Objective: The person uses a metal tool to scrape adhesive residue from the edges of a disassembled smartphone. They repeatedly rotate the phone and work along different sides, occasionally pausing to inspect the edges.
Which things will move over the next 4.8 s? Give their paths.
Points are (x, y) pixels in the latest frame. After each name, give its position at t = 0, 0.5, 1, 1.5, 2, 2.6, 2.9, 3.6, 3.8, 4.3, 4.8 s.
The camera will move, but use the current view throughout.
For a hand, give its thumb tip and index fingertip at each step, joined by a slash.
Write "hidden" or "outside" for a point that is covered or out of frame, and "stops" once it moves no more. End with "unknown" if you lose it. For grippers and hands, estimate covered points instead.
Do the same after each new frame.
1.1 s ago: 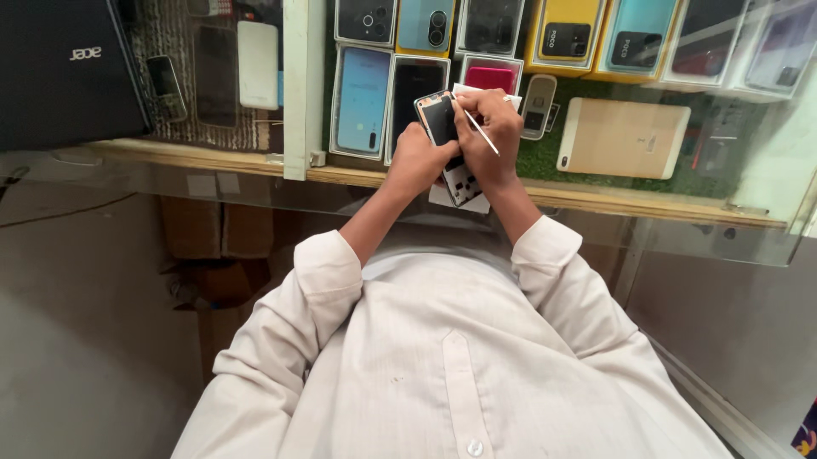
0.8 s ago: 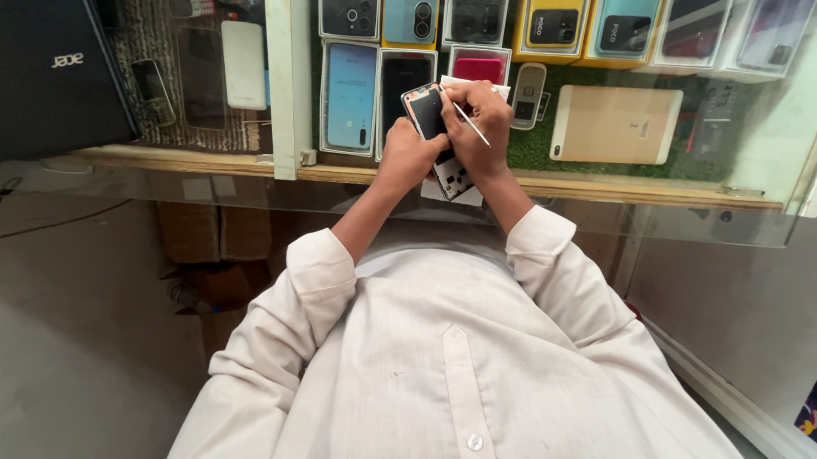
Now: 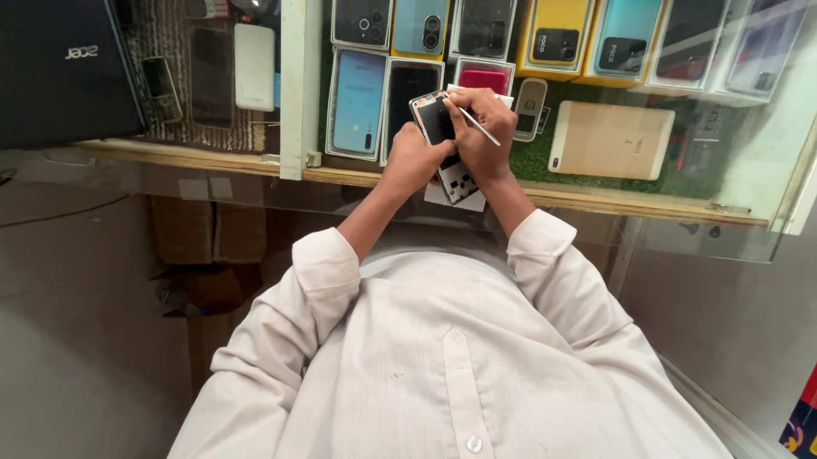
disassembled smartphone frame: (444, 147) (447, 144) (481, 248) (518, 355) (468, 223) (446, 189) (448, 188) (449, 188) (448, 188) (445, 168) (446, 167)
metal tweezers: (475, 122) (481, 110) (606, 209) (683, 289) (563, 223) (504, 187) (489, 204) (538, 188) (535, 200) (522, 219) (509, 234)
left hand: (456, 142)/(451, 141) (457, 140)/(449, 143) (487, 234)/(493, 202) (509, 353)/(530, 304) (468, 217)/(471, 213) (449, 183)/(452, 190) (450, 180)/(451, 189) (452, 179)/(454, 187) (450, 184)/(451, 188) (456, 165)/(453, 167) (458, 164)/(454, 168)
right hand: (444, 92)/(451, 91) (454, 92)/(463, 98) (605, 184)/(560, 224) (708, 265)/(605, 281) (530, 203)/(530, 195) (482, 168)/(486, 164) (479, 186)/(474, 174) (506, 170)/(510, 170) (506, 177)/(511, 178) (496, 201)/(503, 194) (491, 214)/(500, 213)

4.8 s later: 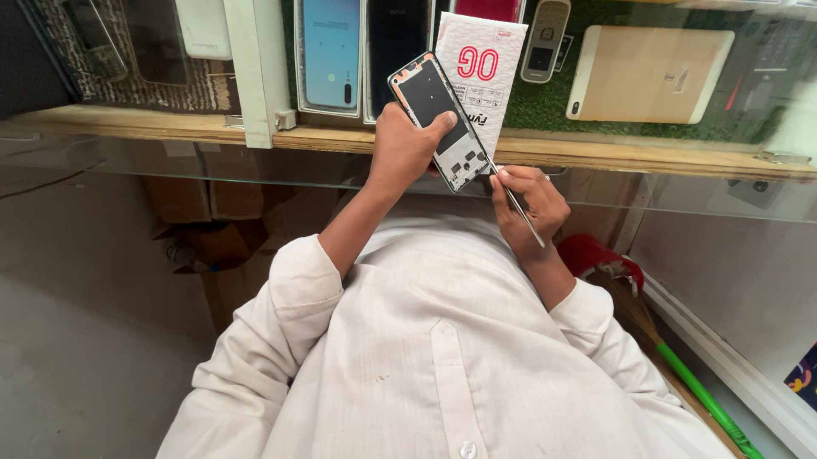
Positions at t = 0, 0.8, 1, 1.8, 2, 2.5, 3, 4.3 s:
metal tweezers: (513, 200) (511, 198) (510, 197) (505, 193) (504, 196) (506, 196) (503, 197) (500, 185)
right hand: (493, 177)/(503, 176) (491, 168)/(499, 172) (491, 169)/(497, 172) (485, 162)/(493, 168) (483, 166)/(492, 169) (482, 167)/(489, 167) (482, 168)/(489, 168) (478, 158)/(487, 157)

